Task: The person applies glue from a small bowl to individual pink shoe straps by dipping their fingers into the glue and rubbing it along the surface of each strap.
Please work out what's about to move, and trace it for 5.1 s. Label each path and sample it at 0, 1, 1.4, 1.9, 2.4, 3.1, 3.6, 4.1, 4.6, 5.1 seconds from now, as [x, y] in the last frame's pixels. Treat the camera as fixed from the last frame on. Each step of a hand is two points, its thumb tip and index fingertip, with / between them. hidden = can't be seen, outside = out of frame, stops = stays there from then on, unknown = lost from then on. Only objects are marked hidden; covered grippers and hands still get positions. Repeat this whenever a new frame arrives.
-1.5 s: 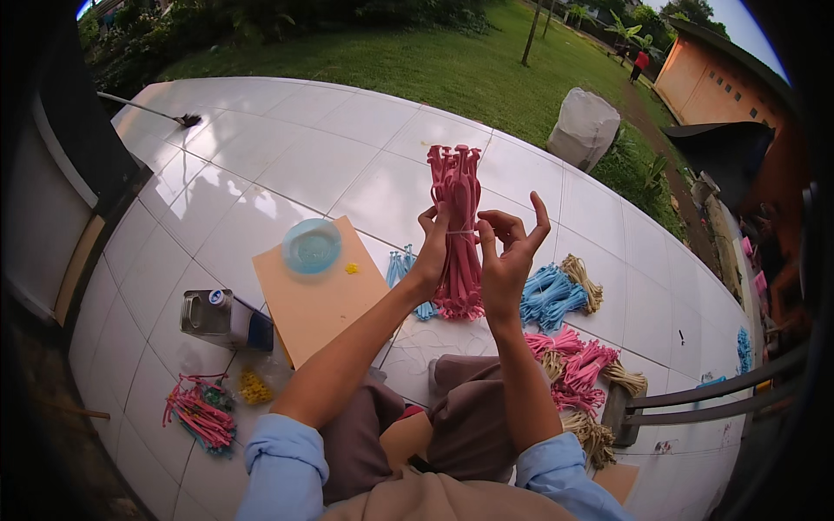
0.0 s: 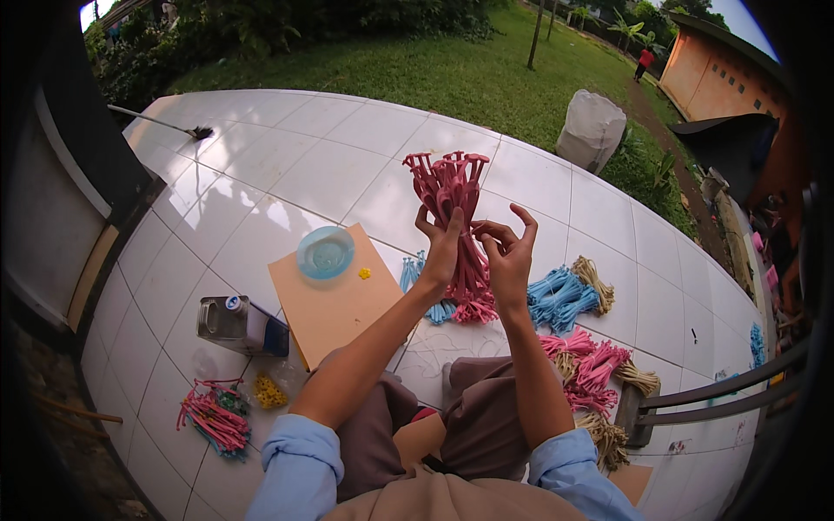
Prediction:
bundle of pink shoe straps: [461, 228] [465, 247] [437, 259] [481, 256] [466, 277] [445, 293] stops
thin white string tie: [470, 231] [499, 247] [578, 243] hidden hidden hidden hidden hidden hidden hidden
pink Y-shaped shoe strap: hidden hidden hidden hidden hidden hidden [486, 269] [472, 190] [488, 199] [506, 212]
pink Y-shaped shoe strap: hidden hidden hidden hidden hidden hidden hidden [470, 197] [473, 256] [478, 276]
left hand: [456, 206]/[430, 206] [483, 232]/[476, 237] [452, 244]/[448, 244] [483, 220]/[493, 224] [462, 262]/[459, 260] [445, 318]/[436, 305] [481, 273]/[482, 254] [480, 196]/[483, 210] [472, 270]/[467, 248] [486, 270]/[486, 250]
right hand: [481, 230]/[510, 207] [512, 226]/[535, 220] [578, 234]/[593, 232] [489, 252]/[520, 229] [478, 266]/[503, 239] [460, 305]/[459, 276] [490, 270]/[492, 231] [515, 230]/[534, 192] [492, 199]/[505, 180] [514, 210]/[526, 201]

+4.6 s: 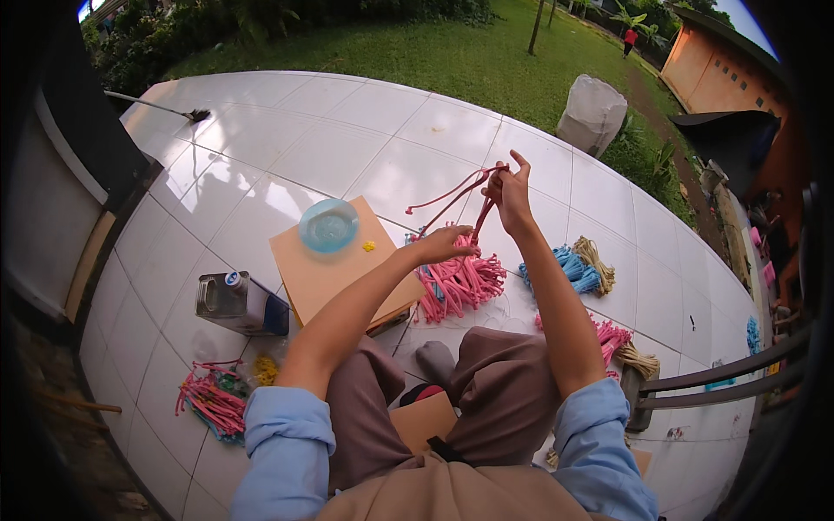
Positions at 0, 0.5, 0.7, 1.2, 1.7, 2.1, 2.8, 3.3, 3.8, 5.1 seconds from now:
pink Y-shaped shoe strap: [493, 172] [509, 187] [560, 188] [507, 185] hidden hidden [390, 258] [362, 265] [384, 193] [433, 208]
pink Y-shaped shoe strap: [477, 229] [483, 249] [483, 253] hidden hidden hidden hidden hidden hidden hidden
small yellow plastic flower: [369, 245] [369, 245] [369, 245] [368, 247] [367, 249] [367, 248] [370, 256] [293, 263] [286, 261] [286, 261]
left hand: [477, 243]/[471, 222] [490, 243]/[491, 223] [481, 244]/[486, 227] [445, 190]/[446, 175] [309, 279]/[279, 272] [316, 279]/[290, 257] [364, 271]/[361, 260] [303, 264]/[296, 264] [371, 226]/[372, 217] [379, 175]/[391, 175]
right hand: [497, 172]/[510, 154] [518, 184]/[530, 177] [557, 187]/[572, 186] [501, 172]/[515, 152] [408, 248]/[391, 217] [399, 248]/[388, 208] [379, 264]/[360, 218] [307, 263]/[297, 246] [377, 166]/[380, 150] [446, 214]/[449, 173]

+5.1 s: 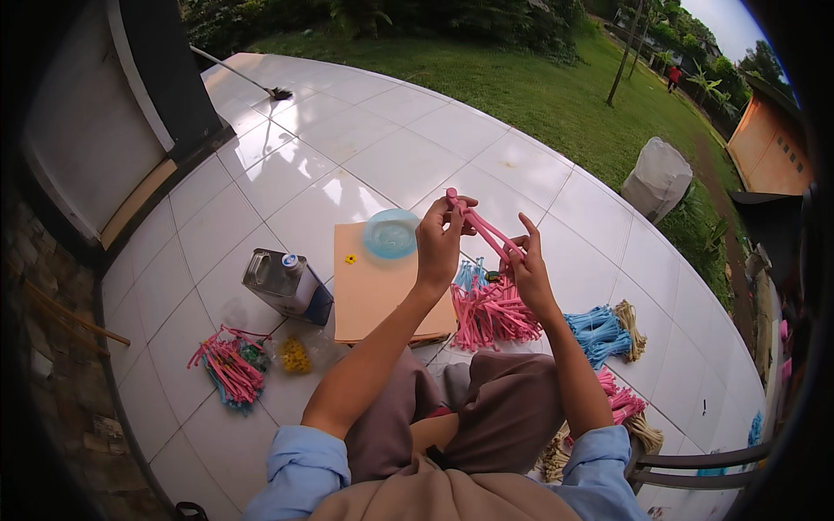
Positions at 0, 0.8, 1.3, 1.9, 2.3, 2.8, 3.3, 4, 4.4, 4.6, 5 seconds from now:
pink Y-shaped shoe strap: [503, 245] [504, 265] [485, 255] [491, 260] [489, 252] [473, 239] [490, 258] [460, 255] [440, 264] stops
left hand: [464, 203]/[473, 205] [506, 233]/[502, 201] [432, 183]/[438, 212] [428, 216]/[409, 235] [412, 255]/[401, 260] [470, 249]/[468, 253] [475, 259]/[468, 250] [422, 256]/[428, 253] [401, 281]/[419, 264] [399, 286]/[417, 269] [399, 290]/[413, 270]
right hand: [512, 252]/[523, 215] [486, 265]/[474, 272] [494, 263]/[498, 237] [495, 277]/[500, 234] [503, 257]/[499, 228] [483, 242]/[479, 210] [489, 238]/[480, 236] [465, 279]/[445, 241] [447, 279]/[444, 247] [447, 282]/[445, 244] [447, 286]/[447, 247]

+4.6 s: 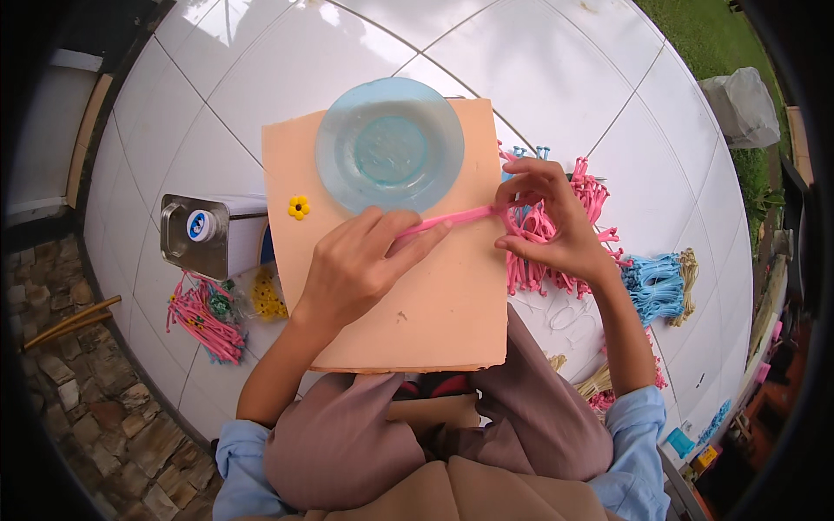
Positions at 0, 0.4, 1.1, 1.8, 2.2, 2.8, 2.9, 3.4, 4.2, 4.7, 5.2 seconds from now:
pink Y-shaped shoe strap: [493, 210] [493, 212] [499, 214] [502, 216] [497, 214] [500, 215] [491, 217] [470, 219] [471, 217] [500, 215] [501, 215]
left hand: [404, 252]/[442, 221] [403, 257]/[434, 219] [405, 255]/[436, 219] [409, 257]/[440, 218] [411, 255]/[438, 216] stops
right hand: [500, 245]/[509, 165] [498, 251]/[512, 174] [497, 256]/[532, 202] [506, 245]/[519, 217] [514, 241]/[475, 216] [505, 229]/[492, 190] [502, 215]/[480, 174] [480, 205]/[416, 156] [455, 216]/[428, 171] [509, 217]/[478, 221] [504, 224]/[472, 222]

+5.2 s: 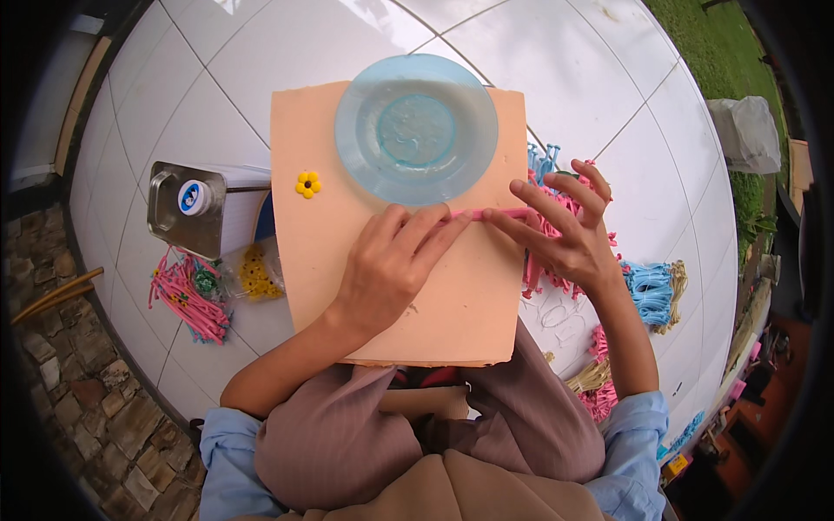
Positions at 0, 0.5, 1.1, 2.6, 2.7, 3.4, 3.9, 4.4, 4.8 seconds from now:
pink Y-shaped shoe strap: [519, 214] [519, 214] [520, 212] [636, 430] [744, 383] [675, 464] [575, 276] [529, 233] [530, 226]
left hand: [429, 249]/[459, 212] [430, 246]/[460, 212] [426, 245]/[460, 210] [662, 438]/[684, 465] [712, 418]/[725, 392] [734, 458]/[717, 434] [424, 265]/[447, 252] [387, 251]/[438, 228] [380, 242]/[434, 223]
right hand: [517, 222]/[489, 218] [521, 220]/[494, 221] [528, 213]/[522, 190] [784, 365]/[798, 293] [747, 379]/[787, 312] [734, 451]/[731, 427] [636, 215]/[610, 208] [566, 174]/[547, 180] [548, 162]/[535, 169]

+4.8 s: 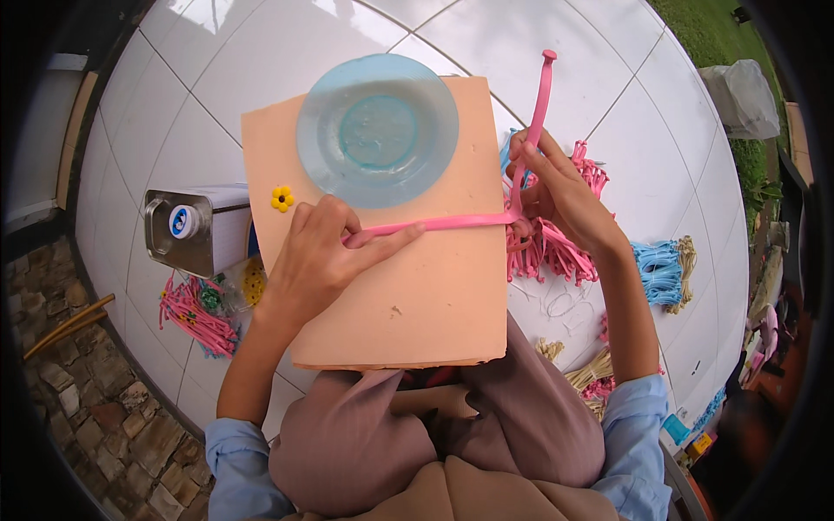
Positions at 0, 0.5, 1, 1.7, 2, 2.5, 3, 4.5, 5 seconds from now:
pink Y-shaped shoe strap: [511, 218] [508, 218] [508, 219] [486, 220] [480, 219] [497, 220] [504, 216] hidden [132, 403]
left hand: [360, 249]/[410, 224] [364, 254]/[413, 230] [403, 268]/[449, 227] [425, 265]/[442, 226] [432, 265]/[443, 229] [429, 264]/[445, 227] [426, 263]/[435, 227] unknown
right hand: [524, 148]/[513, 157] [519, 147]/[508, 155] [510, 146]/[505, 158] [465, 169]/[422, 140] [463, 146]/[390, 146] [491, 154]/[434, 148] [504, 208]/[475, 220] [314, 354]/[336, 278] [170, 339]/[149, 310]

